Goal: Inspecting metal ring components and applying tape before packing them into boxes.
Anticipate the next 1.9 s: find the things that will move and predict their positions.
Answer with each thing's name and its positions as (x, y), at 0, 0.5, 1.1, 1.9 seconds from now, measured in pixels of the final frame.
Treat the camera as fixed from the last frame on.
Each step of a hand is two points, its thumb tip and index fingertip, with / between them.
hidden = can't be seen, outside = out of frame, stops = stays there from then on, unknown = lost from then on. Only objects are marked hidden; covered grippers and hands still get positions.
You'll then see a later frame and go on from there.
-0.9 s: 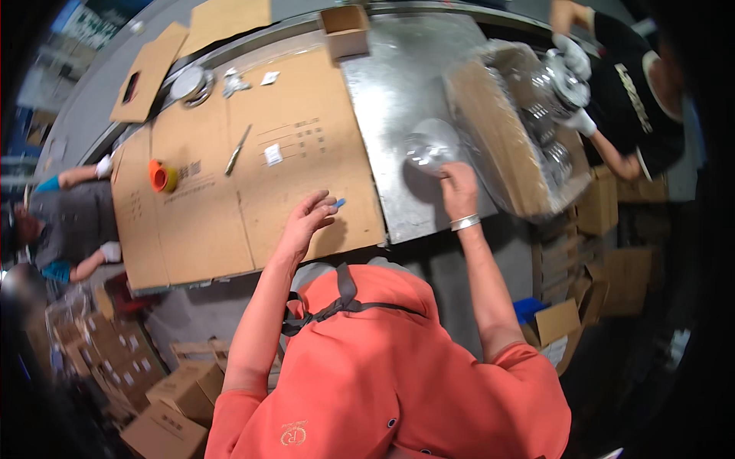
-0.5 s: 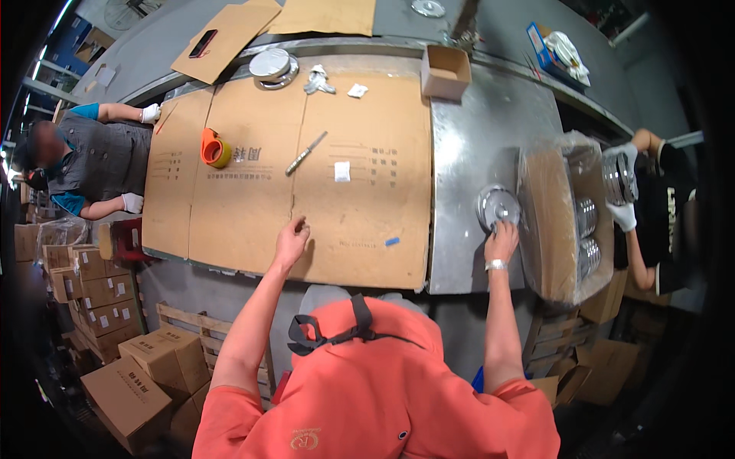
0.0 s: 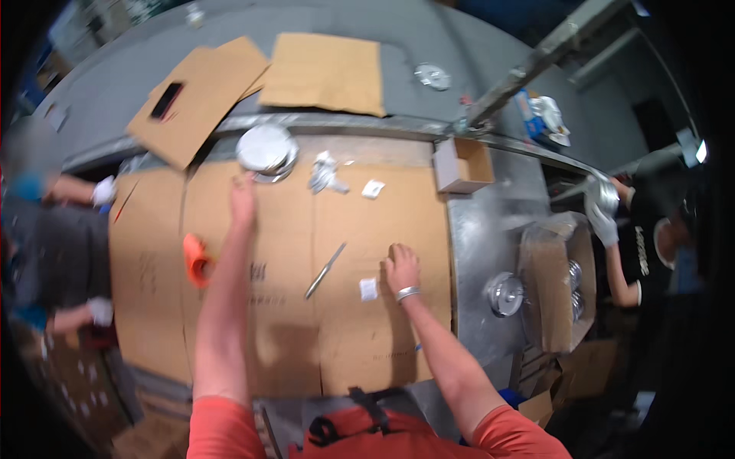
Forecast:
thick round metal component with ribbed top: (265, 150) (276, 148) (280, 176) (275, 181)
flat round metal lid: (433, 77) (433, 77) (433, 77) (381, 110)
left hand: (251, 172)/(237, 178) (266, 157)/(254, 156) (267, 200)/(249, 187) (278, 208)/(261, 189)
right hand: (386, 262)/(394, 247) (373, 268)/(393, 249) (398, 133)/(404, 113) (388, 125)/(392, 124)

